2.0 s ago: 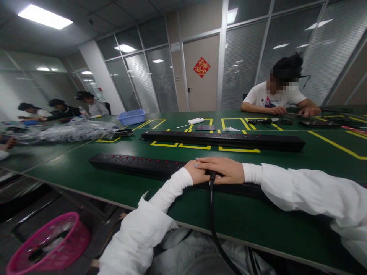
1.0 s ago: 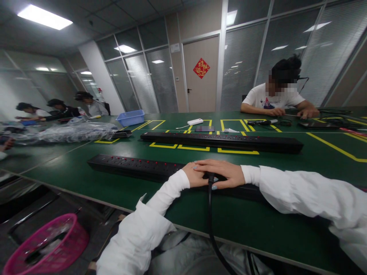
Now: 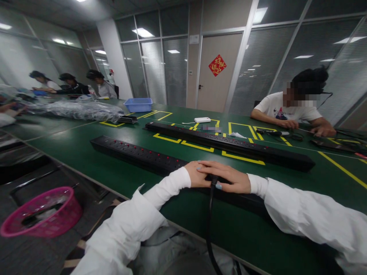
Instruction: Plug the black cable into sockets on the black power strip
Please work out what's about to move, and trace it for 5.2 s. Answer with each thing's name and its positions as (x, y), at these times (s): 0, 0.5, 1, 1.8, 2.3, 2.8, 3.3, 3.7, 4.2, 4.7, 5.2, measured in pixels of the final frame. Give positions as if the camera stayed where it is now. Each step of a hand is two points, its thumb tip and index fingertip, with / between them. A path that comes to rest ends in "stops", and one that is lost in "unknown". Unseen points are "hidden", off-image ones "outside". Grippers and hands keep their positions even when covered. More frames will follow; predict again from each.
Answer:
left hand: (217, 184)/(214, 171) (216, 182)/(213, 171) (215, 183)/(212, 172) (216, 182)/(214, 171) (215, 180)/(211, 170) (216, 181)/(212, 170) (216, 181)/(213, 170) (216, 181)/(212, 170) (214, 179)/(207, 172) (211, 177)/(206, 172) (213, 176)/(206, 172)

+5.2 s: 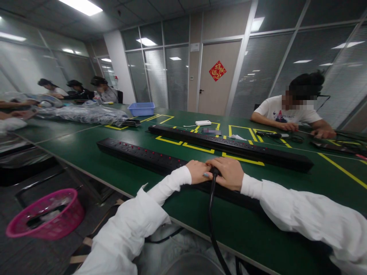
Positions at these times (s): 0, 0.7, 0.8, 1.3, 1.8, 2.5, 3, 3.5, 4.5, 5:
right hand: (207, 174)/(208, 165) (207, 180)/(207, 165) (207, 181)/(206, 165) (207, 185)/(205, 163) (207, 181)/(205, 162) (207, 175)/(207, 163) (208, 180)/(207, 166) stops

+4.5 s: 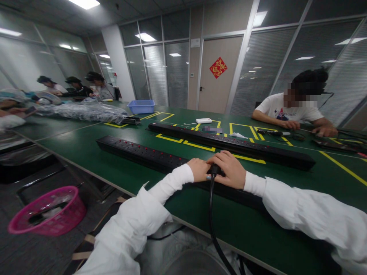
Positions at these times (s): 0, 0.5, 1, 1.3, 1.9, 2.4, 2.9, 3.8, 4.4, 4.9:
black power cable plug: (214, 170) (214, 171) (214, 171) (214, 171) (218, 167) (223, 166) (228, 167) (231, 173) (231, 180) (228, 185)
left hand: (215, 176)/(206, 171) (214, 177)/(209, 170) (214, 176)/(209, 170) (213, 176)/(209, 170) (219, 178)/(211, 171) (220, 181)/(217, 168) (221, 182)/(220, 167) (221, 182)/(220, 167) (222, 183)/(221, 167) (221, 196)/(225, 173)
right hand: (211, 176)/(209, 164) (210, 178)/(209, 163) (211, 178)/(208, 164) (210, 179)/(208, 164) (214, 170)/(211, 159) (220, 167)/(218, 164) (226, 168)/(224, 164) (228, 176)/(221, 164) (229, 187)/(222, 170) (226, 198)/(212, 176)

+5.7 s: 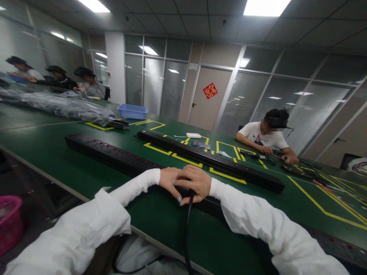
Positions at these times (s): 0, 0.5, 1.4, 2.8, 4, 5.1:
right hand: (185, 205)/(175, 184) (181, 201)/(173, 183) (181, 200)/(175, 183) (182, 196)/(175, 183) (182, 195)/(175, 183) (181, 188)/(173, 179)

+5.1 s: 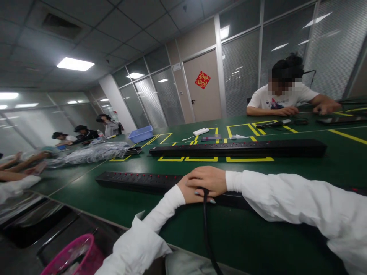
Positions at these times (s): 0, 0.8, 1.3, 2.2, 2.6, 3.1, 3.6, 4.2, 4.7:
black power cable plug: (206, 192) (206, 191) (206, 191) (205, 186) (205, 187) (205, 187) (205, 181) (221, 171) (220, 174)
left hand: (211, 200)/(212, 185) (211, 195)/(211, 183) (210, 193)/(210, 182) (209, 191)/(207, 183) (209, 193)/(208, 184) (208, 192)/(208, 185) (207, 186)/(206, 180) (212, 193)/(212, 175) (212, 193)/(211, 176)
right hand: (198, 193)/(188, 186) (198, 193)/(186, 185) (199, 192)/(186, 185) (197, 188)/(189, 181) (197, 189)/(188, 182) (198, 188)/(188, 181) (197, 182)/(190, 179) (211, 174)/(202, 175) (213, 177)/(204, 175)

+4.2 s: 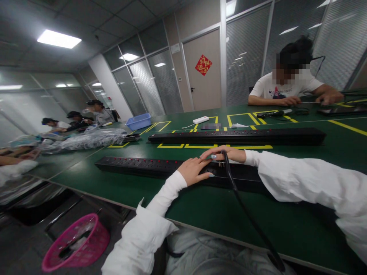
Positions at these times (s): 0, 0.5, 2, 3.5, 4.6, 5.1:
black power cable plug: (222, 155) (221, 157) (220, 158) (218, 160) (227, 166) (225, 166)
left hand: (212, 176)/(212, 160) (212, 176)/(211, 160) (213, 176)/(209, 162) (213, 176)/(209, 163) (213, 176)/(210, 163) (225, 181)/(225, 164)
right hand: (213, 158)/(204, 158) (214, 160)/(205, 159) (216, 163)/(207, 163) (215, 164)/(206, 163) (218, 167)/(207, 166) (216, 167)/(203, 164)

